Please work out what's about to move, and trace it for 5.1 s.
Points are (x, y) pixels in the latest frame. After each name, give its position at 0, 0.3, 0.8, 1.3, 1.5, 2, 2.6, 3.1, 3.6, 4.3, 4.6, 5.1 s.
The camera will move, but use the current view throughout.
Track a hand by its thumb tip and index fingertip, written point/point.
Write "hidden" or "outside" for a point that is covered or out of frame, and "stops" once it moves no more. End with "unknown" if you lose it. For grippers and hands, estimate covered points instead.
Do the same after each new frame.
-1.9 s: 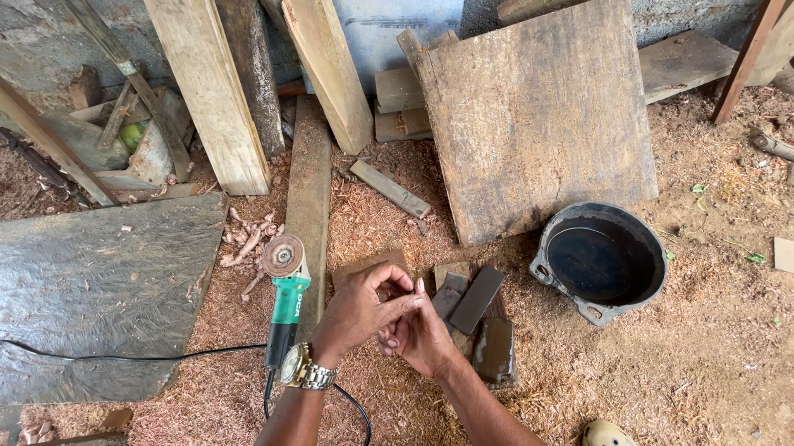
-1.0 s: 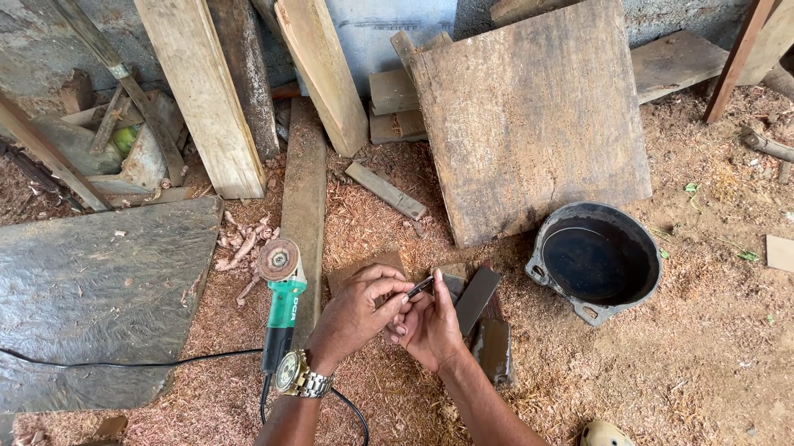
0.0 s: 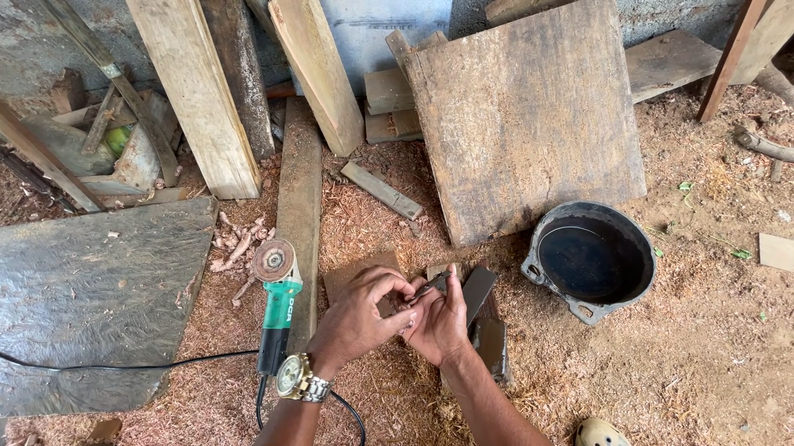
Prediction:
small metal planer blade with holder: (428, 286) (430, 285) (430, 286) (429, 287) (429, 287) (428, 289) (426, 289) (426, 288) (425, 290) (422, 292) (420, 293) (406, 299)
left hand: (412, 317)/(407, 296) (419, 307)/(406, 297) (411, 310)/(405, 303) (400, 309)/(410, 295) (400, 309)/(409, 295) (397, 301)/(409, 285) (400, 308)/(411, 288) (400, 308)/(409, 294) (402, 305)/(407, 296) (404, 304)/(405, 296) (404, 302)/(405, 298) (396, 301)/(401, 292)
right hand: (459, 269)/(411, 290) (459, 270)/(407, 286) (458, 273)/(404, 288) (460, 269)/(411, 287) (460, 268)/(415, 288) (458, 268)/(413, 297) (455, 271)/(408, 307) (451, 270)/(402, 298) (451, 271)/(399, 299) (444, 275)/(399, 306) (442, 275)/(395, 310) (430, 277)/(409, 304)

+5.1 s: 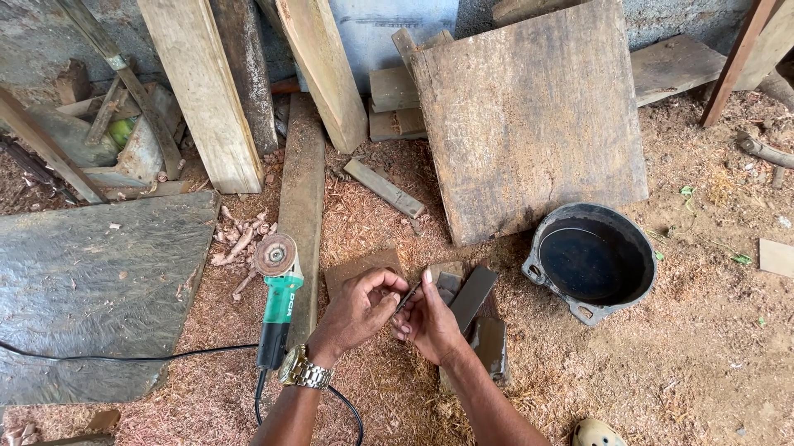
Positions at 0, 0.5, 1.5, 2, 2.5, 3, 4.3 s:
small metal planer blade with holder: (408, 296) (405, 295) (399, 302) (398, 301) (395, 293) (362, 276) (576, 266)
left hand: (398, 298)/(403, 289) (396, 295)/(400, 287) (391, 295)/(395, 289) (389, 295)/(393, 289) (392, 293)/(393, 292) (353, 273)/(357, 272) (412, 340)/(396, 355)
right hand: (432, 275)/(410, 302) (427, 275)/(405, 302) (418, 277)/(403, 308) (417, 277)/(405, 313) (416, 276)/(397, 310) (366, 303)/(359, 239) (578, 279)/(587, 245)

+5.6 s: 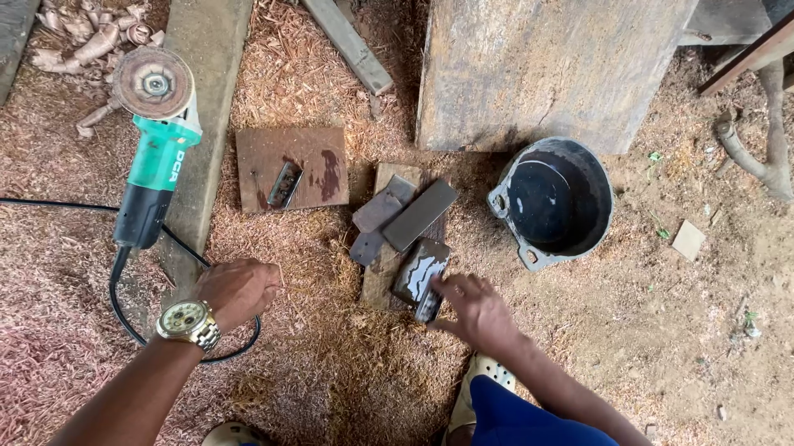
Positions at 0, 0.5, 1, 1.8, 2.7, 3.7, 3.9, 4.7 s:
small metal planer blade with holder: (429, 301) (447, 272) (456, 252) (453, 263) (434, 294) (446, 269) (424, 311) (425, 312)
right hand: (428, 330)/(435, 280) (440, 295)/(454, 250) (450, 273)/(469, 230) (447, 286)/(465, 243) (429, 322)/(443, 271) (439, 291)/(456, 250) (420, 345)/(428, 291) (423, 331)/(437, 284)

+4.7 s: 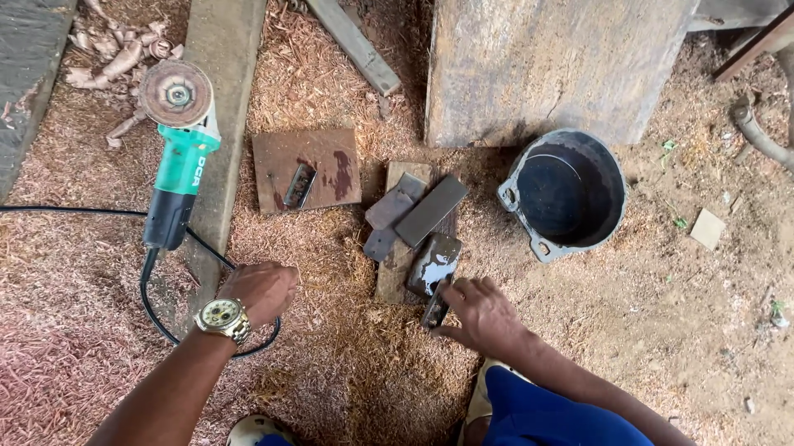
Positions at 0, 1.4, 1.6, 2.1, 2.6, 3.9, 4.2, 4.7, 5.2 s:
small metal planer blade with holder: (437, 305) (471, 247) (436, 303) (460, 257) (483, 239) (435, 292) (444, 273) (431, 299) (439, 289)
left hand: (288, 291)/(279, 294) (292, 290)/(284, 289) (291, 293)/(280, 296) (291, 292)/(285, 293) (314, 293)/(305, 297) (390, 301)/(395, 287) (373, 290)/(376, 284) (362, 286)/(362, 283) (337, 263)/(337, 256)
right hand: (435, 324)/(448, 278) (460, 272)/(482, 235) (431, 333)/(439, 285) (451, 276)/(469, 236) (475, 260)/(504, 220) (426, 322)/(446, 267) (433, 299)/(456, 248) (427, 307)/(449, 266) (441, 321)/(448, 283)

